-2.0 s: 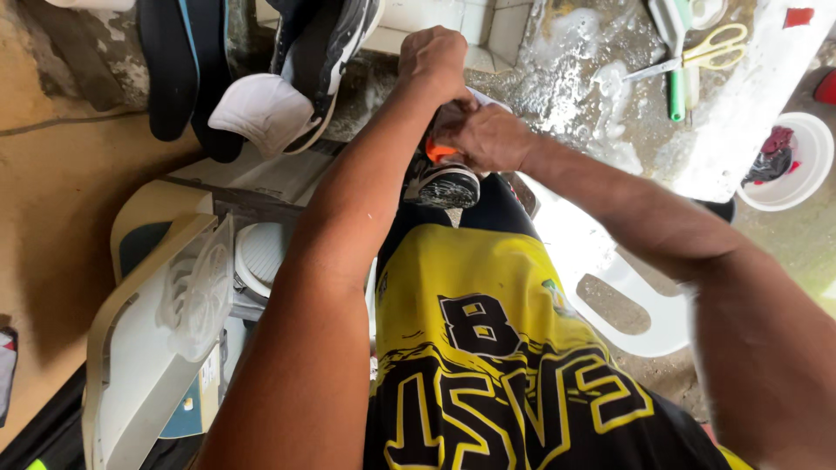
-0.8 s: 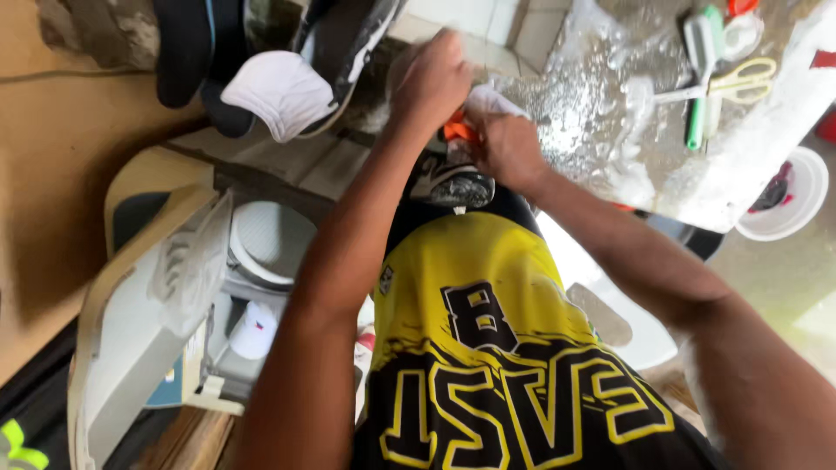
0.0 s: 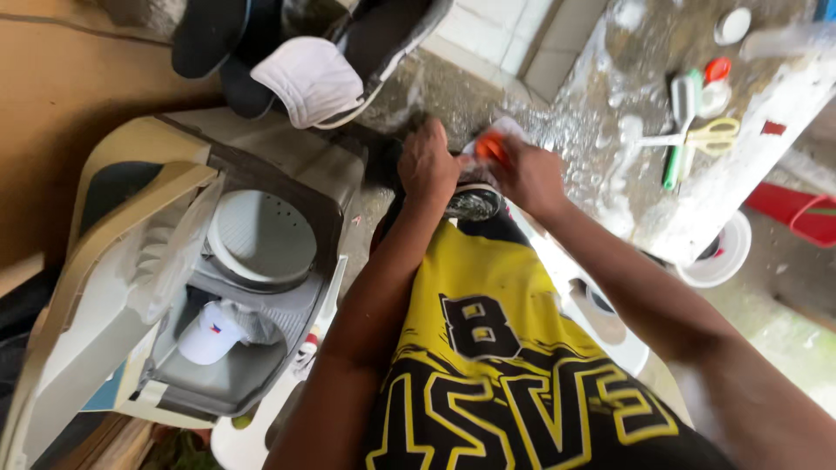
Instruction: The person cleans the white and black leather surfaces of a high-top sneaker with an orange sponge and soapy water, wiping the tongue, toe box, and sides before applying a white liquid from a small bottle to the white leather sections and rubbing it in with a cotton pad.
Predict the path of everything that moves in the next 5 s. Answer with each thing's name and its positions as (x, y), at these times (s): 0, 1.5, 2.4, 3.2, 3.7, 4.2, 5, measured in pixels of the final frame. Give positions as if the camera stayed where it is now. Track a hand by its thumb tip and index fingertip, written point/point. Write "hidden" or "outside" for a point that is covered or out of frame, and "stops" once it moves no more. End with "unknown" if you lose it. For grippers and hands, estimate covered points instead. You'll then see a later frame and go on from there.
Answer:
black and white high-top sneaker: (473, 183) (474, 163) (474, 163) (463, 164) stops
orange scrub brush: (490, 148) (517, 116) (508, 102) (512, 156) (458, 149) (485, 163) (473, 149)
left hand: (473, 148)/(441, 128) (474, 147)/(442, 123) (472, 149)/(438, 129) (488, 129)/(480, 90) (492, 83)/(494, 75) (496, 111)/(485, 75) (492, 115)/(481, 86)
right hand: (477, 153)/(489, 129) (515, 137)/(534, 120) (498, 119)/(516, 89) (510, 174)/(523, 151) (467, 158)/(452, 136) (490, 169)/(464, 155) (486, 170)/(481, 142)

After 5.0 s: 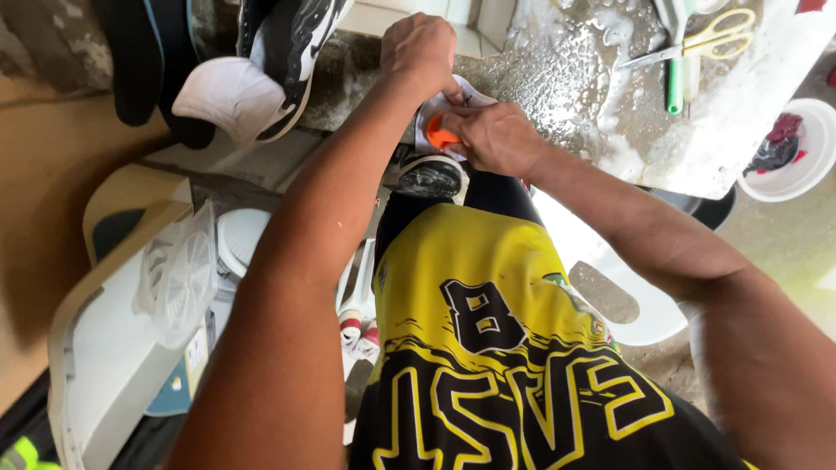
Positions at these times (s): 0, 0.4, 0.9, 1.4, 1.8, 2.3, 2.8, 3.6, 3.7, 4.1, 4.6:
black and white high-top sneaker: (438, 150) (431, 149) (437, 159) (448, 149) (445, 144) (438, 159) (442, 147) (440, 145) (441, 147) (431, 161) (421, 188)
orange scrub brush: (441, 132) (445, 127) (422, 93) (455, 50) (454, 56) (436, 97) (485, 28) (527, 90) (524, 90) (456, 105) (457, 107)
left hand: (458, 90)/(440, 61) (421, 146)/(398, 131) (438, 142)/(387, 117) (443, 140)/(390, 114) (440, 137)/(402, 111) (435, 144)/(403, 120) (432, 140)/(399, 125) (429, 146)/(407, 110) (427, 148)/(411, 116) (416, 165)/(401, 152) (400, 179)/(401, 167)
right hand: (459, 151)/(449, 123) (453, 145)/(452, 120) (429, 109)/(433, 84) (447, 89)/(458, 60) (448, 84)/(462, 65) (436, 105)/(446, 79) (458, 66)/(476, 41) (500, 123)/(528, 90) (490, 134)/(514, 90) (461, 139)/(463, 109) (444, 161)/(453, 122)

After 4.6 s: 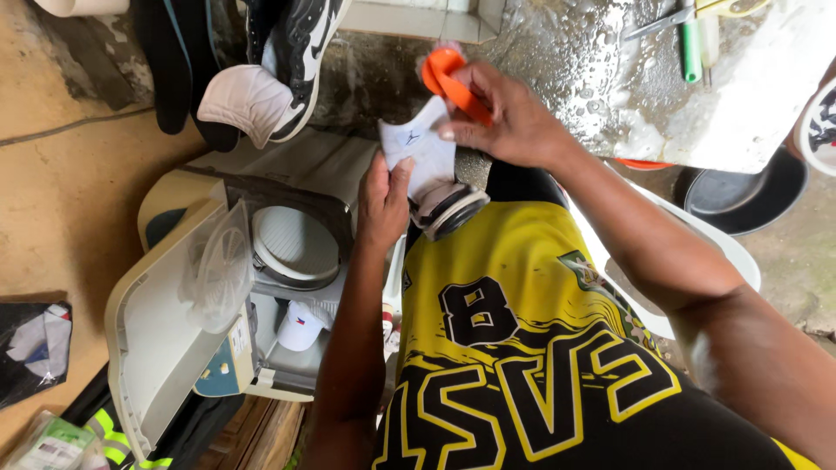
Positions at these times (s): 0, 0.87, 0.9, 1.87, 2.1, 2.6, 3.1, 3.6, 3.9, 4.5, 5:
black and white high-top sneaker: (428, 170) (430, 124) (435, 125) (387, 132) (391, 109) (415, 49) outside (412, 33) (390, 8) (376, 62) (366, 29)
orange scrub brush: (453, 84) (523, 56) (526, 56) outside outside outside outside outside (439, 11) (424, 127) (432, 76)
left hand: (408, 162)/(410, 151) (334, 152)/(378, 100) (321, 159)/(378, 103) (272, 144)/(389, 118) (278, 120)/(407, 100) (328, 52)/(420, 32) (308, 16)/outside (310, 20)/outside (294, 18)/outside (289, 62)/(382, 14) (272, 46)/(369, 1)
right hand: (445, 139)/(452, 100) (491, 132)/(516, 75) (494, 132)/(519, 73) (422, 84)/(409, 15) (457, 67)/(440, 2) outside outside (398, 1)/outside (425, 41)/(446, 36) (423, 108)/(420, 86) (408, 95)/(435, 81)

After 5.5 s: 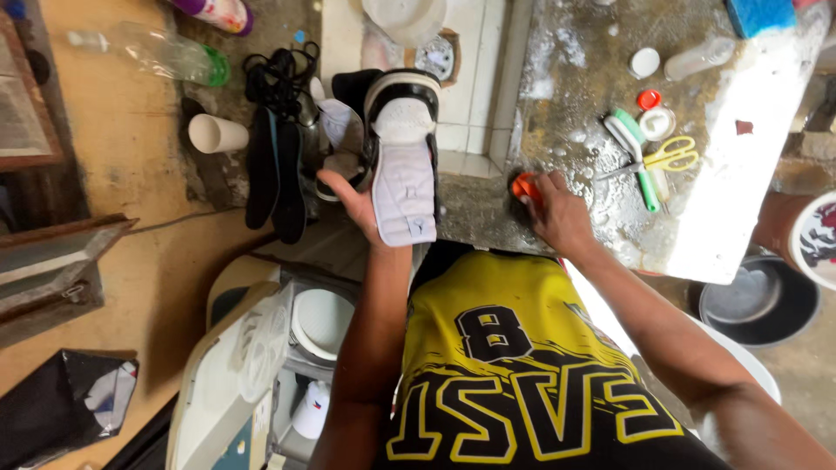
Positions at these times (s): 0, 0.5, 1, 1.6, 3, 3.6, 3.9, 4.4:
black and white high-top sneaker: (402, 157) (370, 216) (308, 285) (333, 258) (443, 141) (460, 142) (457, 133) (456, 121)
black and white high-top sneaker: (342, 131) (342, 131) (310, 99) (288, 132) (328, 158) stops
orange scrub brush: (526, 189) (572, 151) (572, 151) (572, 151) outside (489, 132) (488, 144) (457, 104)
left hand: (325, 181)/(400, 137) (295, 258)/(359, 196) (246, 341)/(281, 263) (249, 307)/(321, 228) (389, 133)/(446, 116) (412, 143)/(467, 123) (405, 131)/(462, 113) (399, 130)/(457, 101)
right hand: (522, 200)/(533, 183) (405, 123)/(416, 76) (358, 83)/(356, 70) (371, 194)/(355, 166) (433, 0)/outside (469, 147)/(495, 136) (466, 150)/(490, 140) (458, 119)/(475, 120)

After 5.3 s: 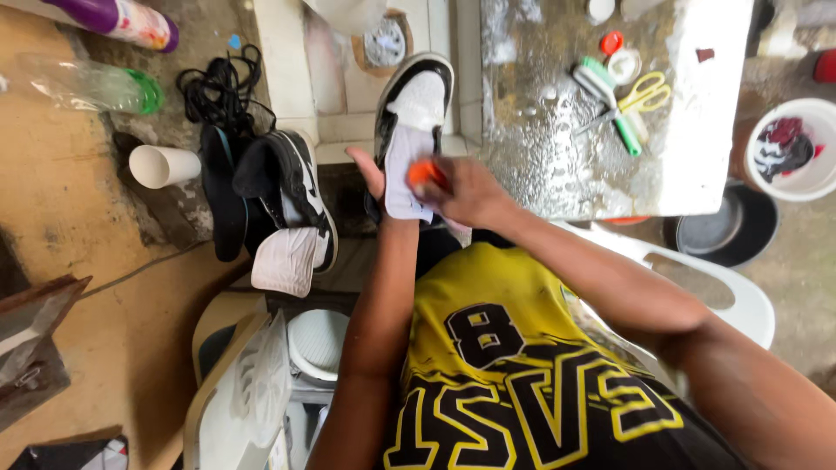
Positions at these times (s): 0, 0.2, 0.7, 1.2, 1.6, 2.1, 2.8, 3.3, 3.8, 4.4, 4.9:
black and white high-top sneaker: (414, 134) (419, 138) (417, 133) (401, 168) (407, 169) (412, 175) (404, 169) (400, 166) (412, 172) stops
orange scrub brush: (426, 176) (418, 140) (492, 131) (496, 137) (453, 129) (429, 139) (510, 163) (577, 170) stops
small clear plastic bottle: (640, 5) (640, 5) (640, 5) (640, 5) (640, 5) (640, 5) (640, 5) (640, 5) outside outside outside
left hand: (351, 149)/(418, 115) (352, 151)/(423, 115) (349, 149)/(412, 118) (331, 164)/(403, 135) (349, 142)/(423, 131) (351, 141)/(437, 129) (340, 142)/(424, 129) (355, 134)/(429, 131) (358, 149)/(426, 145) (357, 152)/(437, 141) (351, 162)/(422, 144)
right hand: (422, 176)/(427, 157) (429, 154)/(441, 135) (482, 155)/(485, 125) (486, 150)/(495, 136) (449, 145)/(452, 121) (425, 157)/(440, 140) (506, 164)/(514, 147) (672, 56)/(703, 35) (682, 15)/outside (687, 33)/(707, 9) (681, 39)/(701, 17)

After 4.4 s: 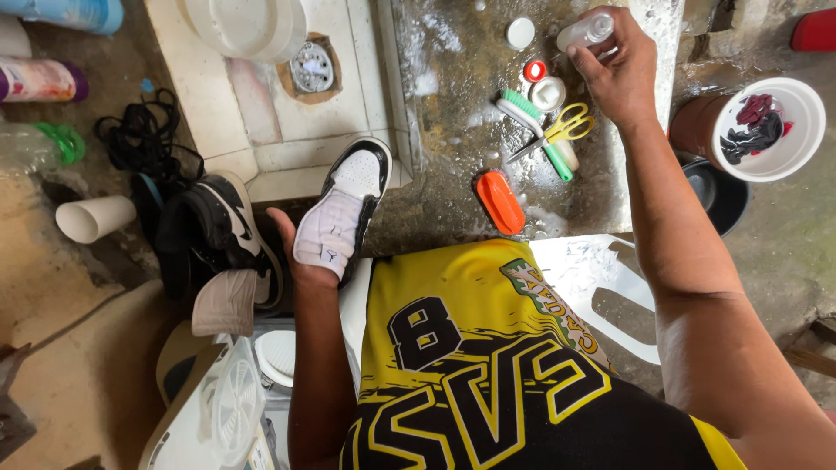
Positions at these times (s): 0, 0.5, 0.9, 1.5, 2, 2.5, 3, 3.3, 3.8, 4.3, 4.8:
black and white high-top sneaker: (342, 209) (338, 212) (367, 199) (407, 187) (351, 199) stops
small clear plastic bottle: (585, 33) (578, 45) (524, 80) (498, 97) (562, 76) (581, 94) (574, 78) (587, 70) (584, 66) (499, 93) (418, 115)
small translucent bottle cap: hidden hidden hidden hidden hidden hidden hidden hidden (521, 95) (438, 133) (390, 152)
left hand: (269, 208)/(346, 187) (257, 223)/(335, 190) (272, 222)/(350, 189) (302, 212)/(378, 186) (304, 232)/(288, 239) (514, 89)/(517, 85) (501, 83)/(509, 64) (508, 92)/(516, 84) (516, 110)/(516, 86) (443, 150)/(440, 117) (403, 160)/(358, 99)
right hand: (574, 53)/(587, 28) (560, 66)/(573, 43) (503, 102)/(516, 72) (474, 122)/(485, 91) (536, 98)/(552, 74) (553, 109)/(577, 85) (550, 91)/(571, 67) (560, 86)/(584, 63) (551, 77)/(578, 54) (491, 108)/(498, 73) (457, 114)/(399, 88)

